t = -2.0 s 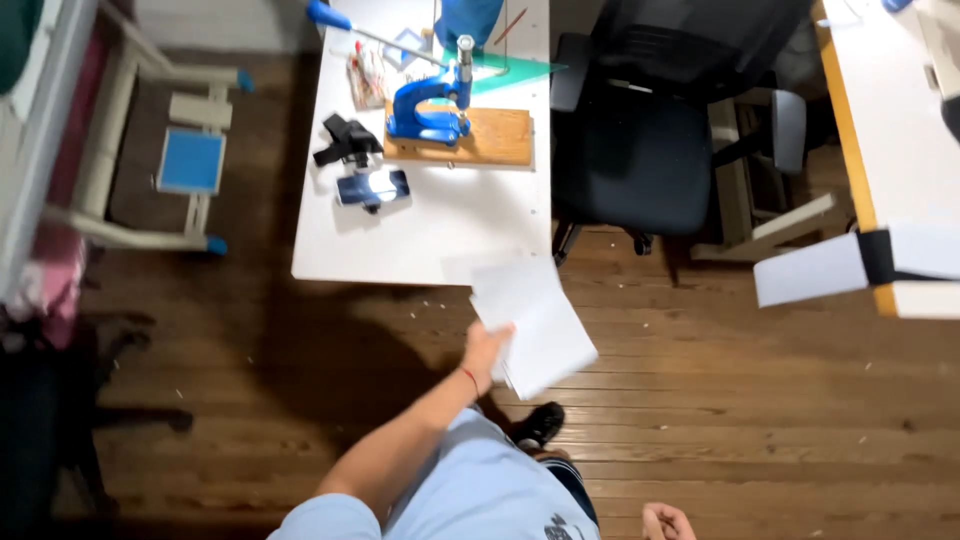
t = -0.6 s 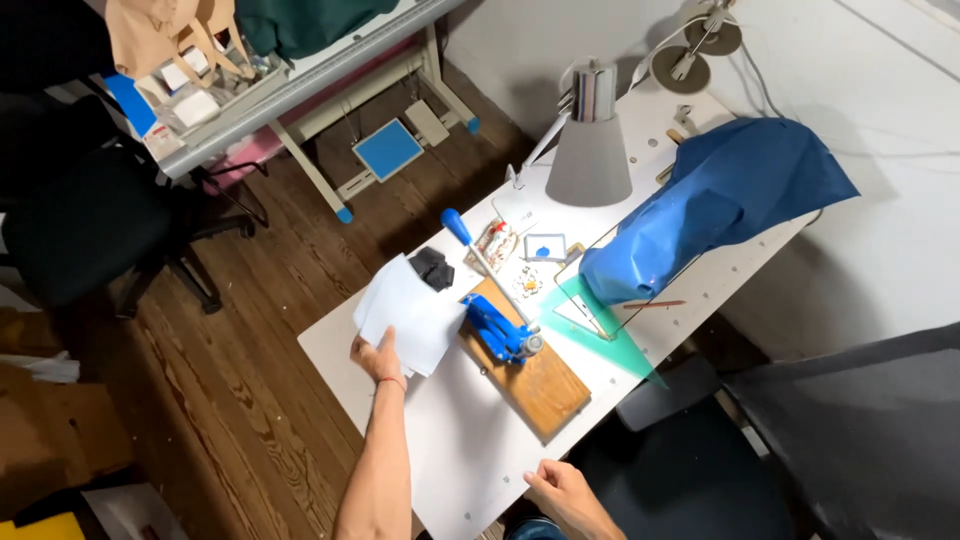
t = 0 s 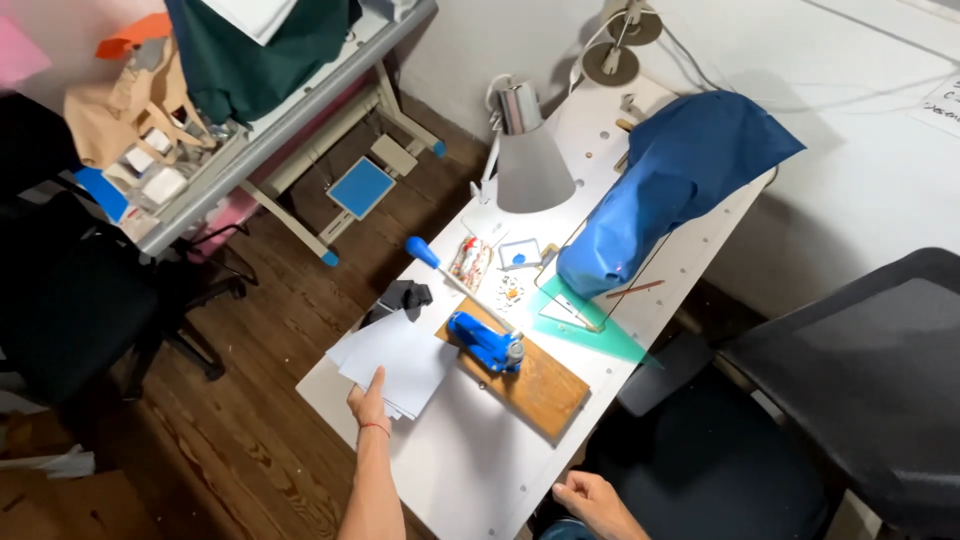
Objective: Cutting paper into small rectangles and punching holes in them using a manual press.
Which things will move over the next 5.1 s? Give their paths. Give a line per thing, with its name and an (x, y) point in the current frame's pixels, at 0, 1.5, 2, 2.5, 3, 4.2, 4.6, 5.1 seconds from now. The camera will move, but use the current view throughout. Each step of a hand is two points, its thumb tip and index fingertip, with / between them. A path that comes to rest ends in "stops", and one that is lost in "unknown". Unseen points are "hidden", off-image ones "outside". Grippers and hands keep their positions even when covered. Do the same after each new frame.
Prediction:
stack of white sheets: (394, 361) outside outside outside outside outside (337, 525) (465, 462)
phone with black strap mount: (401, 301) outside outside outside outside stops
left hand: (380, 366)/(373, 364) outside outside outside outside outside outside (445, 471)/(442, 460)
right hand: (549, 485)/(575, 500) outside unknown

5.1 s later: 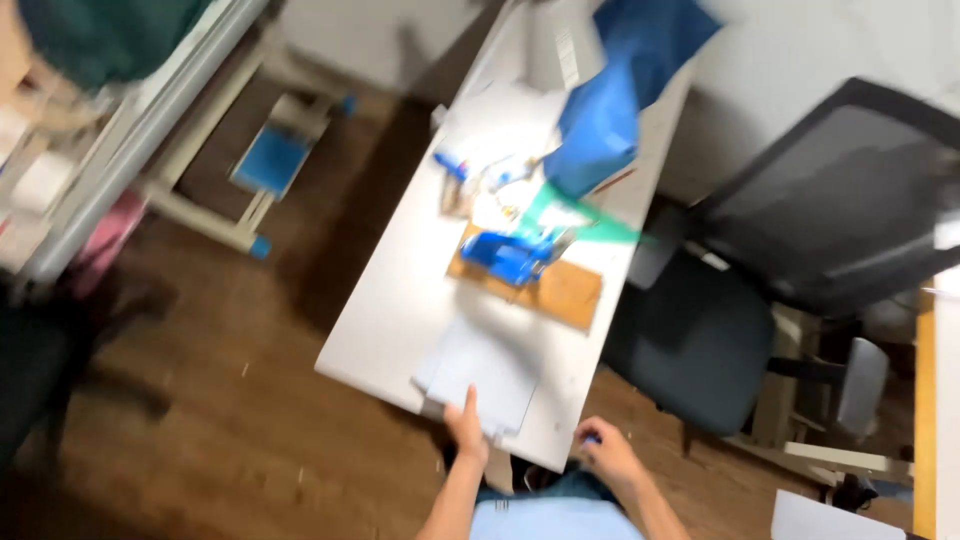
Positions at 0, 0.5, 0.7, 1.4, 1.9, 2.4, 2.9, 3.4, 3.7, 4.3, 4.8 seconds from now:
stack of white sheets: (480, 378) (479, 352) (473, 349) (488, 350) (506, 339) stops
small blue tailor's chalk: (591, 440) (575, 379) (583, 372) (598, 375) (618, 238) (623, 173) (618, 184) stops
left hand: (471, 385)/(461, 381) (475, 358)/(461, 357) (470, 358)/(462, 363) (497, 370)/(449, 378) (501, 368)/(483, 356) (496, 369)/(475, 368) (500, 358)/(479, 356) (507, 358)/(485, 360) (501, 384)/(468, 405) stops
right hand: (589, 454)/(575, 437) (567, 384)/(565, 374) (579, 380)/(574, 366) (591, 385)/(593, 373) (616, 241)/(611, 228) (612, 176)/(611, 166) (619, 181)/(614, 178) (619, 175)/(619, 175) (614, 164)/(622, 167) (626, 171)/(635, 177) (628, 171)/(642, 174)

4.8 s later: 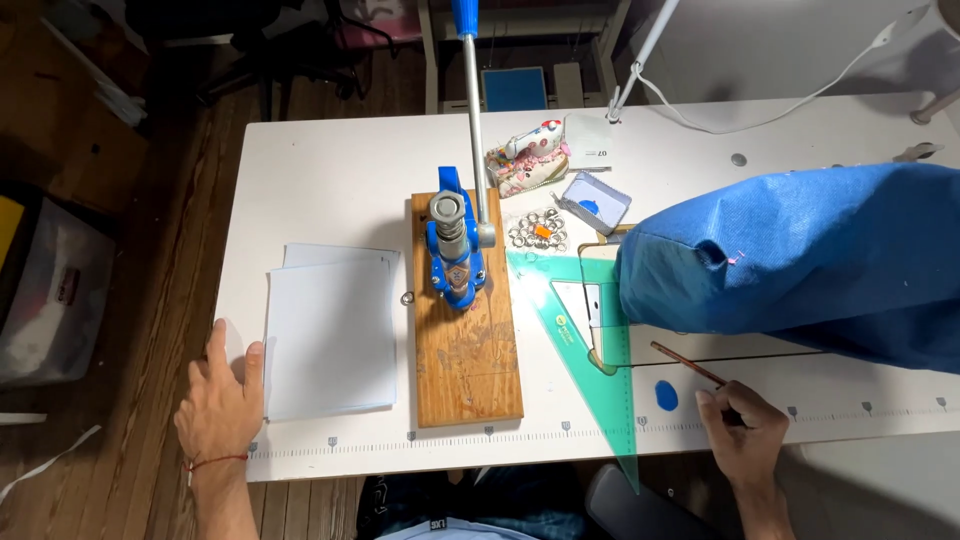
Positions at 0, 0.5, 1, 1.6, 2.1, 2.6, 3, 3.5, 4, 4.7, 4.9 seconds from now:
green set square: (586, 330) (586, 330) (584, 310) (583, 316) (577, 324) (616, 408) (915, 480) (778, 377) (766, 375) stops
left hand: (254, 349)/(218, 324) (259, 348)/(221, 324) (262, 338)/(224, 319) (262, 338)/(226, 319) (265, 349)/(226, 321) (268, 347)/(230, 320) (264, 347)/(227, 323) (257, 348)/(221, 325) (307, 379)/(261, 317) (311, 343)/(311, 326) (303, 348)/(303, 343)
right hand: (701, 394)/(716, 425) (702, 386)/(716, 423) (575, 407)/(568, 367) (571, 402)/(582, 355) (566, 383)/(603, 330) (652, 505)/(645, 433) outside/(957, 497) (842, 411)/(802, 368) (741, 407)/(710, 370) (590, 423)/(563, 379) (580, 438)/(560, 400)

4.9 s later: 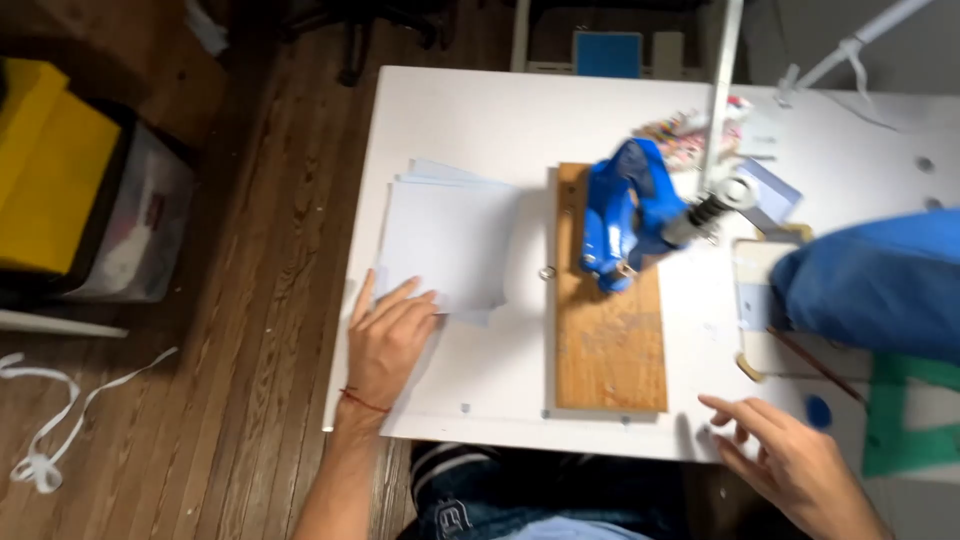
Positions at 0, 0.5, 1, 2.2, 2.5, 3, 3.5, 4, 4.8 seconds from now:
single white sheet: (447, 246) (467, 305) (555, 339) (593, 347) (589, 344) (584, 341) (574, 339) stops
small blue tailor's chalk: (818, 411) (812, 418) (831, 416) (684, 382) (692, 379) (685, 378) (673, 369) stops
left hand: (438, 314)/(439, 309) (494, 357)/(500, 344) (625, 421)/(619, 387) (615, 357)/(594, 334) (606, 337)/(594, 323) (609, 327)/(602, 317) (635, 368)/(621, 323) (623, 370)/(619, 330) (622, 371)/(622, 332)
right hand: (716, 447)/(698, 405) (804, 429)/(801, 403) (814, 421)/(824, 413) (648, 374)/(670, 391) (653, 367)/(677, 354) (652, 358)/(660, 387) (650, 353)/(656, 378) (647, 359)/(660, 380) (645, 359)/(655, 374)

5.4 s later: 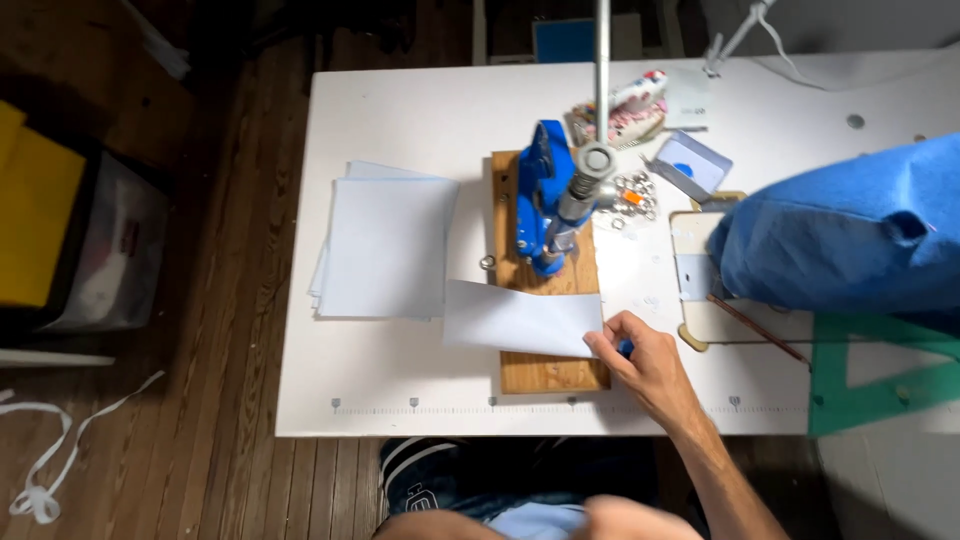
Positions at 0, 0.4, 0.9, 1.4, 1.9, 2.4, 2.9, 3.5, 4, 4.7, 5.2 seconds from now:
single white sheet: (523, 321) (529, 313) (529, 312) (509, 331) (332, 372) (316, 367) (311, 367) (304, 365) (299, 361) stops
small blue tailor's chalk: (626, 348) (629, 345) (630, 343) (622, 364) (435, 391) (415, 388) hidden hidden hidden (410, 415) (408, 409)
right hand: (590, 337)/(609, 352) (595, 333)/(612, 349) (595, 331)/(610, 347) (587, 349)/(604, 361) (408, 380)/(431, 386) (391, 376)/(418, 383) (386, 386)/(394, 368) (386, 388)/(390, 360) (384, 395)/(377, 390) (385, 400)/(373, 392) (389, 396)/(372, 384)

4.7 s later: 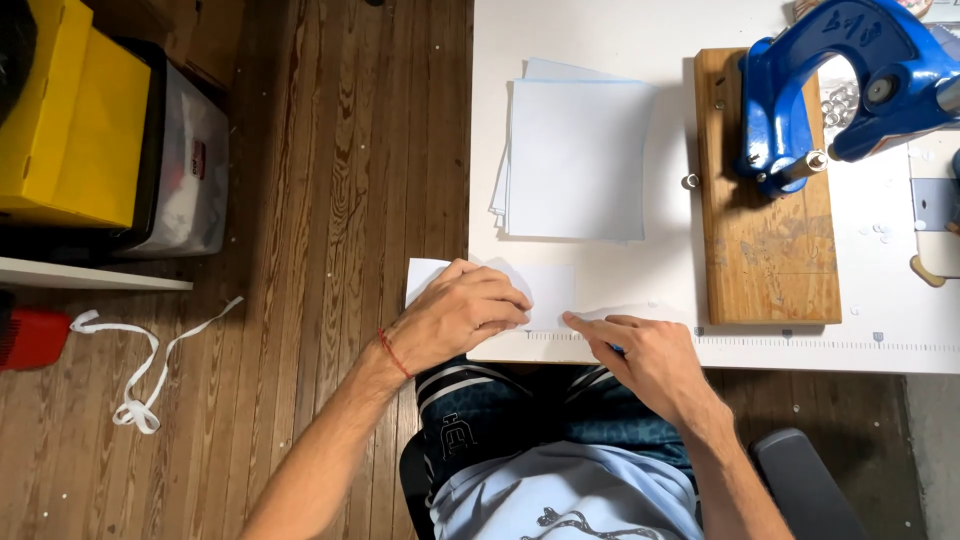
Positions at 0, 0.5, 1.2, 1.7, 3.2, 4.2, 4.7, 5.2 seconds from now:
small blue tailor's chalk: (617, 349) (614, 343) (616, 350) (616, 351) hidden hidden hidden (621, 375)
right hand: (589, 333)/(567, 325) (592, 329)/(565, 317) (588, 337)/(568, 332) (590, 337)/(568, 330) (558, 367)/(551, 344) (567, 366)/(565, 336) (567, 365)/(565, 334) (585, 371)/(590, 357)

